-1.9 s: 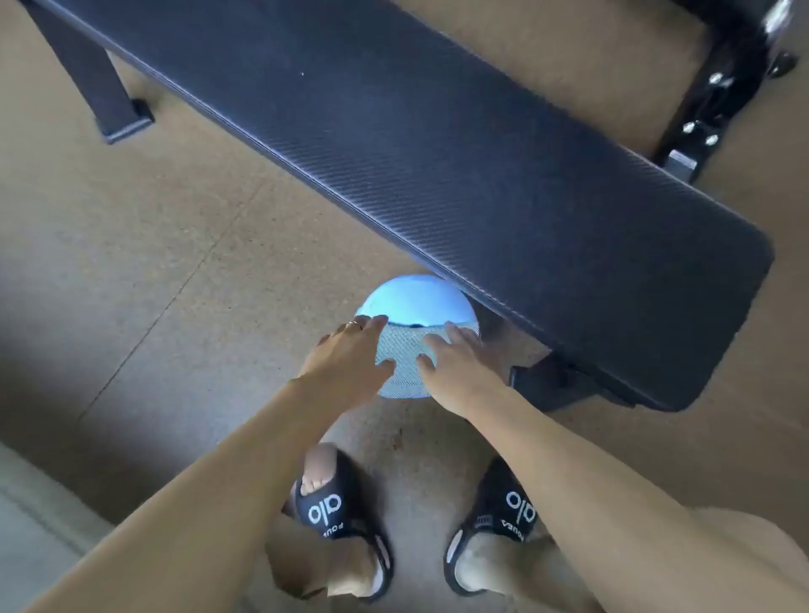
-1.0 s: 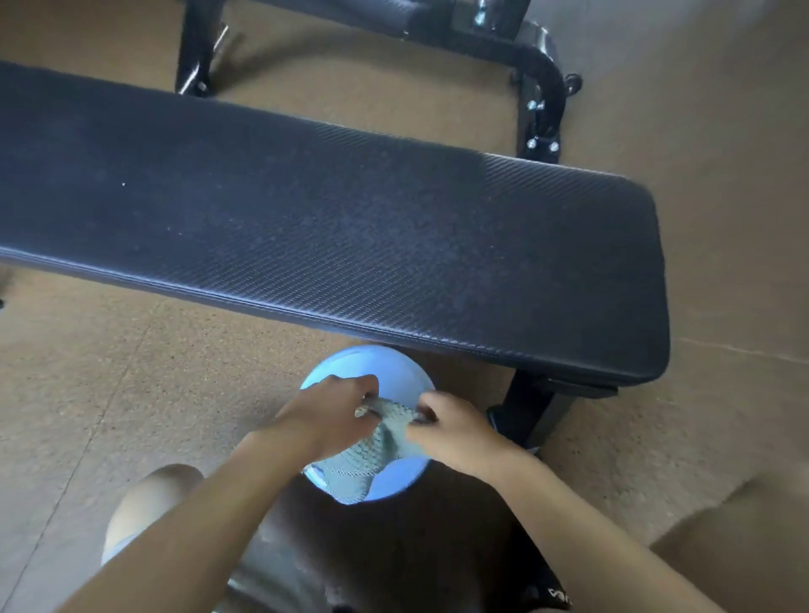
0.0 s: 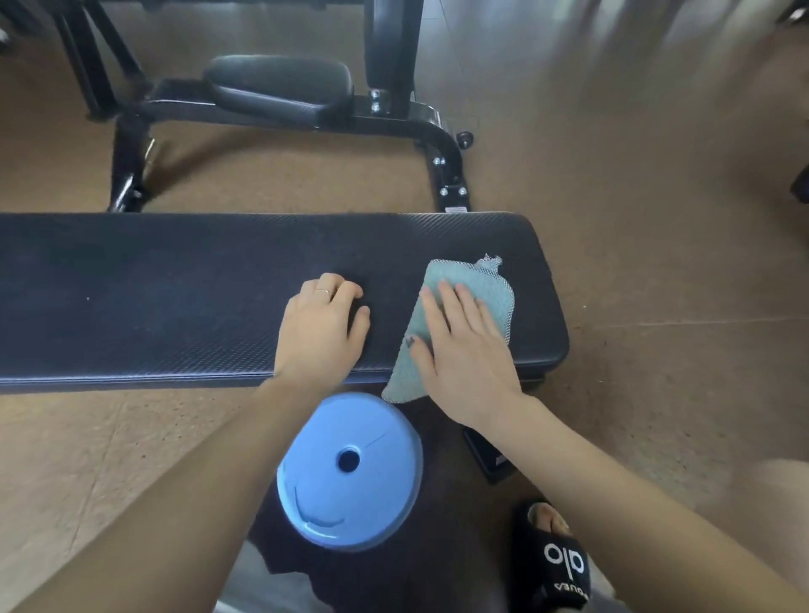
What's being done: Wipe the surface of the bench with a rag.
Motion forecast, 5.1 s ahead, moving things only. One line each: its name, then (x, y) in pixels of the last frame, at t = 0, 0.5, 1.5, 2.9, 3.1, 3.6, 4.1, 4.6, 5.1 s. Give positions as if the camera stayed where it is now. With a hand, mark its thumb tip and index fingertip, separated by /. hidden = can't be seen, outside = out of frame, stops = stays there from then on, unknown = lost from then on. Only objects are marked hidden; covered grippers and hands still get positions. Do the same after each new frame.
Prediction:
light blue-green rag: (453, 324) (447, 293) (521, 300) (498, 286) (460, 295) (467, 281) (432, 265) (413, 253) (424, 249)
left hand: (357, 310)/(351, 301) (353, 311)/(351, 301) (348, 320)/(349, 304) stops
right hand: (418, 335)/(433, 296) (413, 277)/(430, 240) (488, 301)/(499, 272) (466, 275)/(471, 257) (429, 300)/(439, 270) (437, 281)/(445, 253) (402, 263)/(409, 236) (385, 250)/(390, 223) (403, 247)/(400, 222)

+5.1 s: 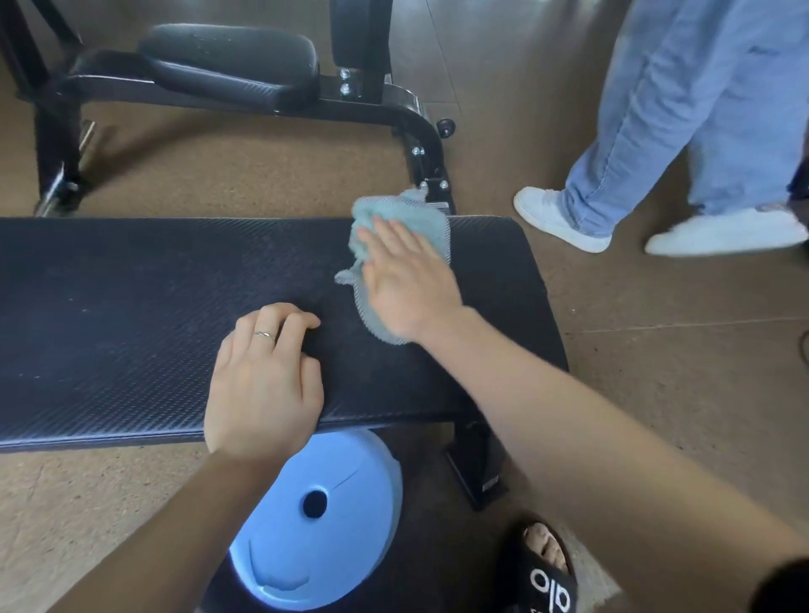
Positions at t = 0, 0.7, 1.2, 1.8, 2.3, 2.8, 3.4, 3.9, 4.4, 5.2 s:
light blue-green rag: (398, 260) (493, 259) (502, 269) (489, 254) (429, 296) (319, 354) (302, 353) (277, 321) (395, 248) (277, 292)
left hand: (295, 356)/(306, 329) (296, 353)/(306, 330) (297, 353)/(305, 330) (295, 355)/(304, 329) (212, 330)/(213, 307) (199, 340)/(205, 311) (197, 342)/(205, 310) (188, 341)/(203, 306) (186, 341)/(204, 306) (52, 364)/(65, 355)
right hand: (372, 260)/(370, 228) (476, 247)/(488, 216) (496, 259)/(503, 232) (478, 241)/(495, 213) (400, 303)/(398, 269) (295, 385)/(283, 338) (273, 372)/(271, 327) (242, 338)/(243, 301) (362, 241)/(370, 210) (242, 299)/(245, 260)

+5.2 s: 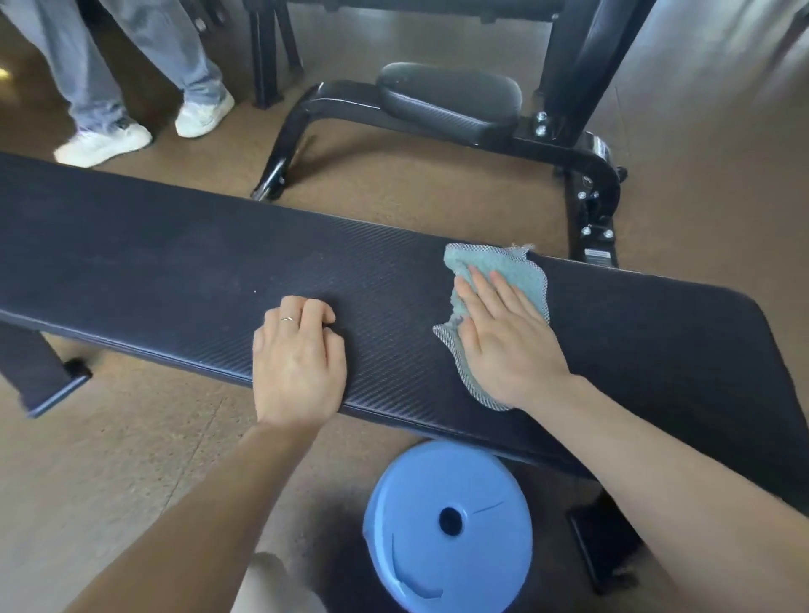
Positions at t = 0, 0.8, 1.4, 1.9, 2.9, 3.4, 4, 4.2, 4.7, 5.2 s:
light blue-green rag: (493, 316) (431, 274) (391, 275) (393, 276) (372, 342) (277, 308) (266, 266) (252, 289) (336, 273) (385, 254)
left hand: (319, 333)/(323, 327) (322, 336)/(328, 325) (318, 340)/(326, 325) (322, 338)/(328, 326) (222, 324)/(228, 309) (163, 300)/(174, 298) (169, 299)/(184, 297) (166, 301)/(183, 297) (164, 297)/(179, 295) (165, 303)/(175, 294)
right hand: (468, 316)/(465, 280) (400, 266)/(405, 234) (363, 275)/(361, 241) (371, 282)/(361, 248) (340, 373)/(340, 330) (239, 321)/(261, 286) (227, 273)/(254, 248) (213, 304)/(236, 274) (296, 274)/(322, 248) (355, 244)/(371, 223)

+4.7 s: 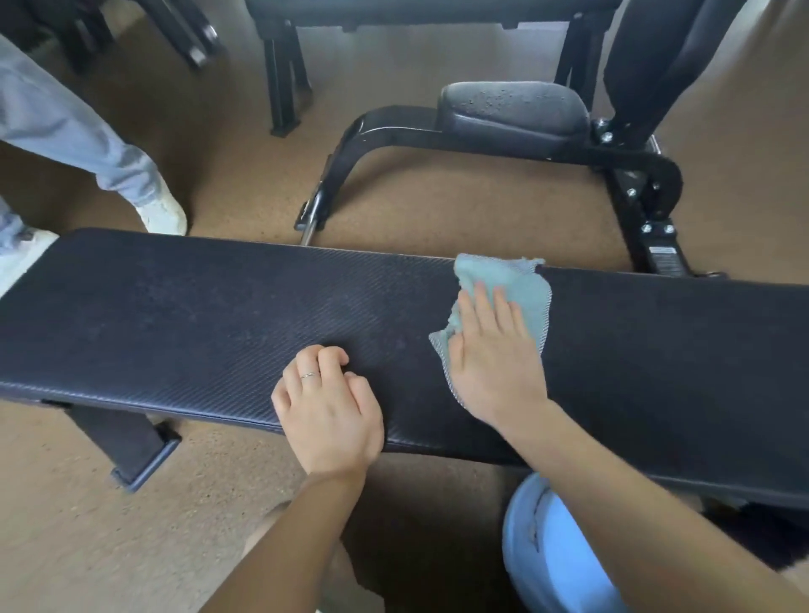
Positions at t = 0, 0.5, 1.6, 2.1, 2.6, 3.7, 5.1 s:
light blue-green rag: (497, 324) (537, 296) (375, 365) (350, 297) (286, 288) (228, 308) (372, 282)
left hand: (339, 375)/(341, 366) (341, 381)/(342, 368) (229, 361)/(241, 359) (235, 361)/(246, 356) (230, 356)/(245, 352) (153, 353)/(148, 368) (149, 336)/(161, 364)
right hand: (461, 331)/(469, 297) (518, 293)/(507, 264) (338, 382)/(353, 344) (314, 311)/(332, 280) (252, 298)/(260, 270) (187, 325)/(205, 289) (343, 278)/(359, 249)

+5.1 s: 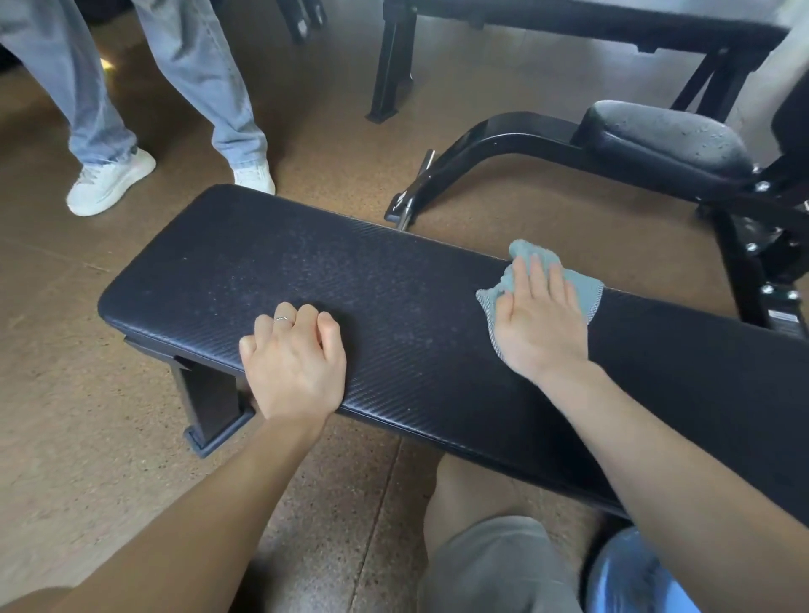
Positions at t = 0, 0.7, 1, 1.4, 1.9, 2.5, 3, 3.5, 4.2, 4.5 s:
light blue-green rag: (538, 301) (401, 337) (344, 297) (310, 275) (344, 239) (370, 247) (423, 248) (375, 354) (380, 271) (345, 344)
left hand: (312, 316)/(311, 346) (284, 308)/(289, 334) (226, 311)/(236, 340) (227, 312)/(239, 336) (224, 312)/(240, 336) (222, 316)/(237, 340) stops
right hand: (512, 291)/(523, 262) (364, 355)/(371, 312) (311, 309)/(312, 271) (280, 291)/(282, 257) (320, 227)/(328, 207) (348, 235)/(354, 209) (403, 247)/(405, 227) (347, 374)/(349, 337) (335, 272)/(349, 235) (305, 363)/(312, 318)

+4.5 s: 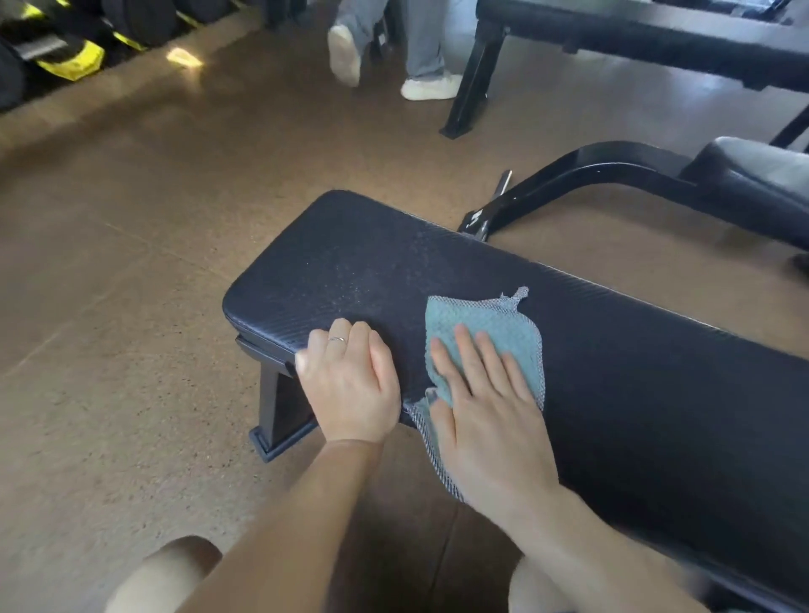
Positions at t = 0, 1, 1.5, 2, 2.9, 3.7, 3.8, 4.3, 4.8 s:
light blue-green rag: (480, 377) (396, 326) (307, 265) (327, 240) (433, 251) (320, 289) (320, 263) (311, 235) (474, 268)
left hand: (359, 334)/(366, 359) (218, 284)/(257, 284) (216, 286)/(251, 281) (214, 289)/(252, 275) (215, 290)/(257, 284) stops
right hand: (438, 393)/(439, 343) (349, 327)/(372, 291) (269, 274)/(282, 239) (298, 237)/(305, 209) (422, 231)/(436, 226) (284, 314)/(298, 269) (294, 272)/(303, 238) (284, 234)/(291, 211) (460, 263)/(477, 254)

